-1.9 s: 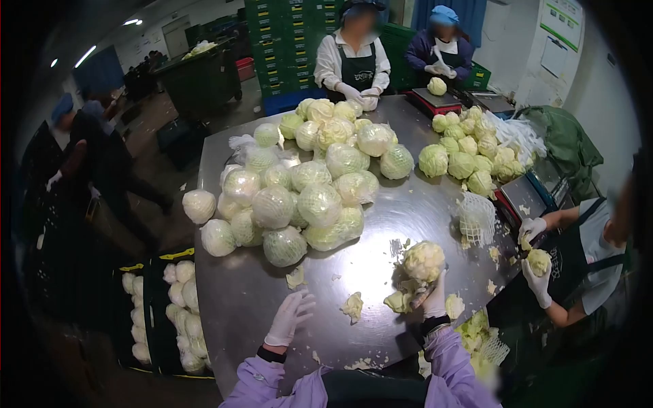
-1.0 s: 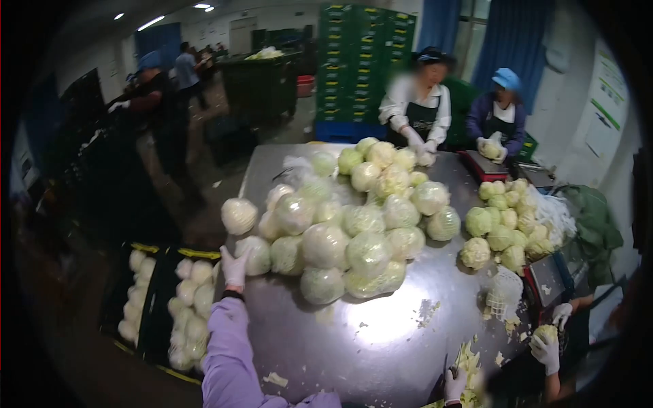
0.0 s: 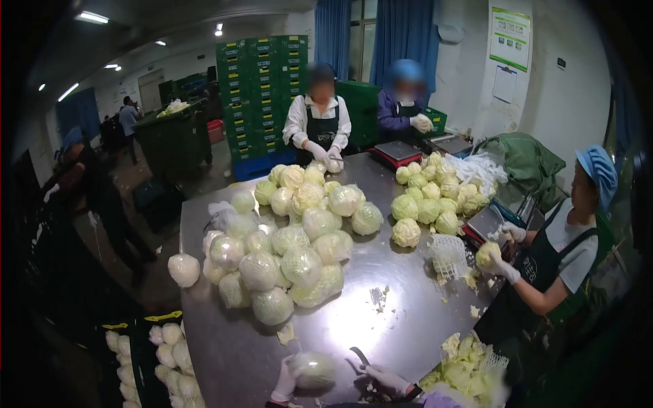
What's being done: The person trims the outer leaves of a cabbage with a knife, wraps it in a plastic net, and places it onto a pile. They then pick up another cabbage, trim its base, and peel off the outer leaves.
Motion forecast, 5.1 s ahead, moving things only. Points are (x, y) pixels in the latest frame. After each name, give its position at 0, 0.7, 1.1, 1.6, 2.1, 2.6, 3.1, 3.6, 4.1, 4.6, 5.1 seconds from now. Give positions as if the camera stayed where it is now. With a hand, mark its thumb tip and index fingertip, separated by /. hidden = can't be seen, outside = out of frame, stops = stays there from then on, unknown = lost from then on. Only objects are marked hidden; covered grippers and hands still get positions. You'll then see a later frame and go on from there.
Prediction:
curved knife: (364, 362) (412, 357) (380, 373) (386, 389) (383, 386) (378, 374) (388, 368) (365, 359) (353, 351) (383, 364) (457, 355)
light green cabbage: (313, 372) (370, 369) (352, 385) (366, 381) (368, 381) (360, 387) (366, 389) (366, 398) (359, 402) (359, 376) (368, 378)
white foam net with plastic film: hidden hidden hidden hidden hidden hidden (407, 369) (405, 371) (376, 373) (381, 364) (443, 359)
left hand: (301, 366)/(295, 355) (369, 390)/(351, 354) (361, 395)/(342, 369) (378, 392)/(353, 365) (378, 390)/(356, 363) (362, 399)/(345, 370) (369, 398)/(355, 373) (361, 383)/(364, 380) (329, 378)/(341, 383) (348, 368)/(363, 364) (363, 371)/(365, 361)
right hand: (366, 369)/(359, 373) (396, 375)/(393, 356) (372, 388)/(368, 376) (389, 397)/(394, 388) (389, 399)/(395, 394) (378, 388)/(377, 383) (378, 381)/(371, 378) (371, 386)/(362, 379) (358, 367)/(364, 360) (373, 380)/(369, 373) (441, 374)/(439, 364)

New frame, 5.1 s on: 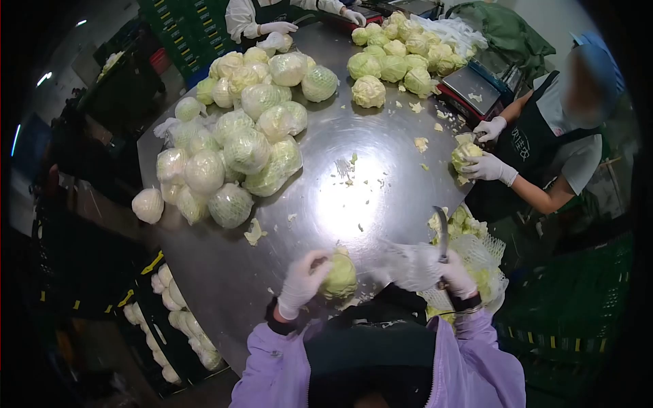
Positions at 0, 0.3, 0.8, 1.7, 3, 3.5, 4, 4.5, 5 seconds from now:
curved knife: (444, 241) (440, 245) (371, 242) (379, 248) (367, 242) (382, 237) (386, 240) (391, 249) (396, 215)
light green cabbage: (338, 275) (336, 270) (328, 258) (337, 269) (329, 260) (332, 254) (324, 241) (392, 218) (399, 91)
white foam net with plastic film: (408, 265) (459, 269) (459, 269) (459, 269) (459, 269) (459, 269) (459, 269) hidden hidden
left hand: (329, 267)/(330, 254) (340, 290)/(329, 248) (298, 254)/(318, 248) (333, 300)/(314, 246) (329, 286)/(297, 246) (301, 259)/(328, 249) (299, 269)/(300, 245) (295, 259)/(295, 246) (220, 214)/(198, 217)
right hand: (427, 266)/(423, 251) (427, 262)/(428, 251) (360, 265)/(357, 236) (365, 276)/(355, 256) (363, 269)/(365, 268) (364, 266)/(363, 265) (370, 266)/(367, 230) (407, 221)/(381, 220) (395, 204)/(381, 206)

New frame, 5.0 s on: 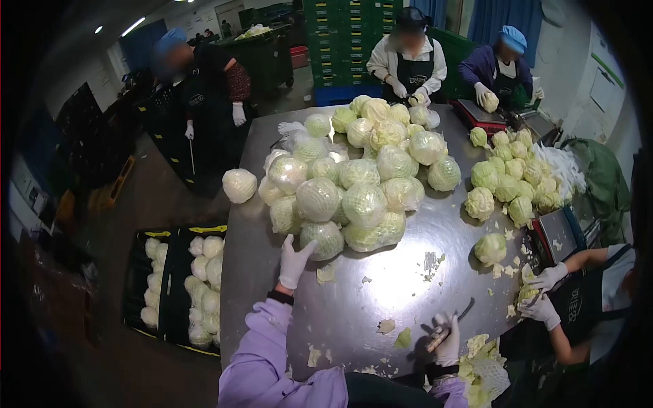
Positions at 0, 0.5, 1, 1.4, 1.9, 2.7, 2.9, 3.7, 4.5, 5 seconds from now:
curved knife: (452, 324) (416, 324) (415, 298) (410, 306) (401, 336) (421, 360) (417, 341) (409, 350) (406, 348) (423, 350)
green cabbage: (322, 240) (346, 271) (386, 292) (391, 300) (363, 340) (398, 355) (397, 354) (400, 353) (404, 354) (386, 362)
wrapped whitish cabbage: (318, 199) (318, 199) (328, 263) (323, 261) stops
left hand: (313, 245)/(289, 232) (332, 278)/(319, 264) (353, 274)/(345, 250) (398, 316)/(395, 288) (364, 353)/(351, 315) (395, 369)/(389, 333) (393, 371)/(388, 334) (397, 367)/(390, 332) (394, 365)/(395, 332) (371, 367)/(376, 339)
right hand: (457, 316)/(445, 311) (409, 325)/(400, 323) (400, 306)/(409, 293) (407, 304)/(398, 301) (386, 356)/(385, 343) (413, 378)/(424, 364) (405, 363)/(413, 354) (409, 369)/(412, 367) (403, 367)/(405, 360) (413, 356)/(403, 351)

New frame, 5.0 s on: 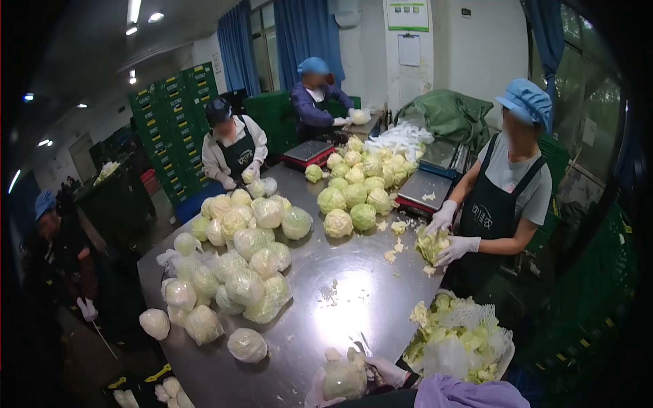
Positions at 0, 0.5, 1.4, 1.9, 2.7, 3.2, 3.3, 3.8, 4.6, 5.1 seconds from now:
curved knife: (367, 352) (351, 348) (376, 335) (364, 332) (324, 325) (351, 344) (342, 343) (422, 328) (364, 332) (334, 340)
green cabbage: (344, 379) (341, 382) (357, 385) (348, 391) (342, 395) (322, 381) (322, 381) (329, 383) (341, 360) (337, 349)
white foam net with plastic film: hidden hidden (359, 364) (346, 367) (331, 374) (290, 365) (316, 359) (405, 344) hidden hidden
left hand: (342, 391)/(324, 370) (330, 379)/(318, 367) (355, 380)/(348, 361) (329, 378)/(331, 375) (318, 371)/(324, 371) (282, 358)/(290, 353) (305, 352)/(317, 349) (330, 406)/(315, 376) (354, 377)/(329, 350) (345, 346)/(328, 342)
right hand: (361, 361)/(355, 364) (352, 368)/(351, 361) (369, 335)/(359, 335) (355, 341)/(350, 347) (321, 339)/(323, 339) (346, 356)/(339, 349) (341, 357)/(330, 349) (423, 345)/(423, 333) (363, 346)/(360, 345) (348, 349)/(347, 331)

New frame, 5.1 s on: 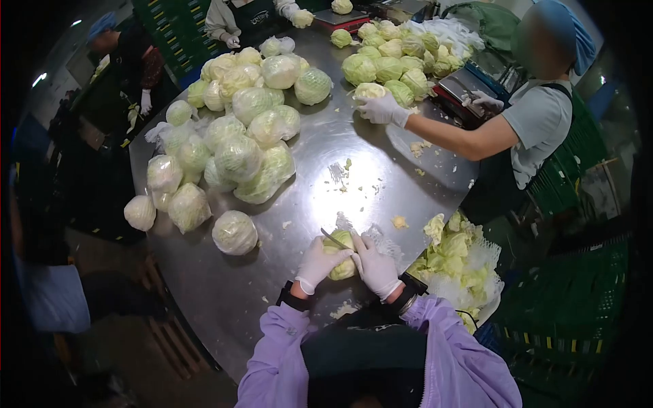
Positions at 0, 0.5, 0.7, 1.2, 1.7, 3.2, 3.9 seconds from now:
curved knife: (339, 242) (366, 211) (377, 221) (362, 245) hidden hidden (346, 272)
green cabbage: (340, 255) (350, 252) (335, 260) (342, 264) (324, 273) (288, 255) (307, 98)
green outer cabbage leaves: hidden (364, 229) (369, 245) (374, 284) hidden (417, 271) hidden
left hand: (350, 252)/(330, 240) (354, 247)/(333, 240) (335, 258)/(323, 241) (348, 285)/(322, 246) (333, 294)/(307, 258) (268, 268)/(288, 250) (241, 233)/(228, 223)
right hand: (353, 256)/(357, 233) (373, 223)/(373, 221) (382, 230)/(379, 229) (358, 253)/(361, 237) (337, 289)/(337, 256) (436, 272)/(433, 255) (354, 287)/(351, 269)

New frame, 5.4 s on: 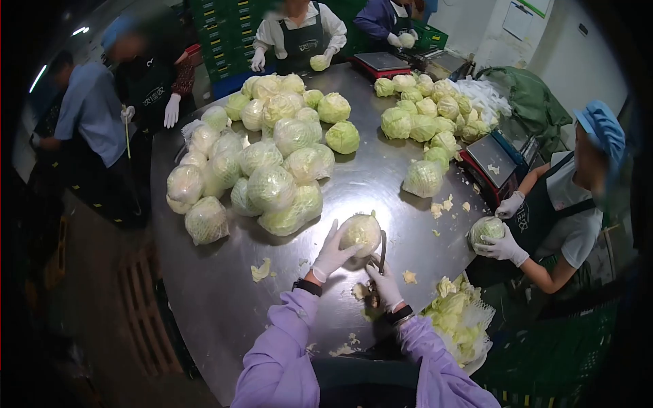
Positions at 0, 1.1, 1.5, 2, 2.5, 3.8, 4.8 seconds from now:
curved knife: (383, 257) (352, 325) (357, 340) (354, 321) (346, 309) (369, 331) hidden
wrapped whitish cabbage: (360, 235) (327, 328) (331, 324) (331, 322) (331, 324) (355, 351) (347, 345)
left hand: (360, 250)/(345, 221) (336, 345)/(308, 314) (346, 337)/(318, 310) (349, 334)/(322, 309) (345, 335)/(321, 308) (353, 363)/(363, 340) (325, 333)/(335, 337)
right hand: (369, 268)/(370, 257) (352, 345)/(346, 332) (360, 345)/(361, 334) (355, 332)/(358, 329) (354, 325)/(356, 319) (368, 354)/(350, 344) (346, 313)/(349, 306)

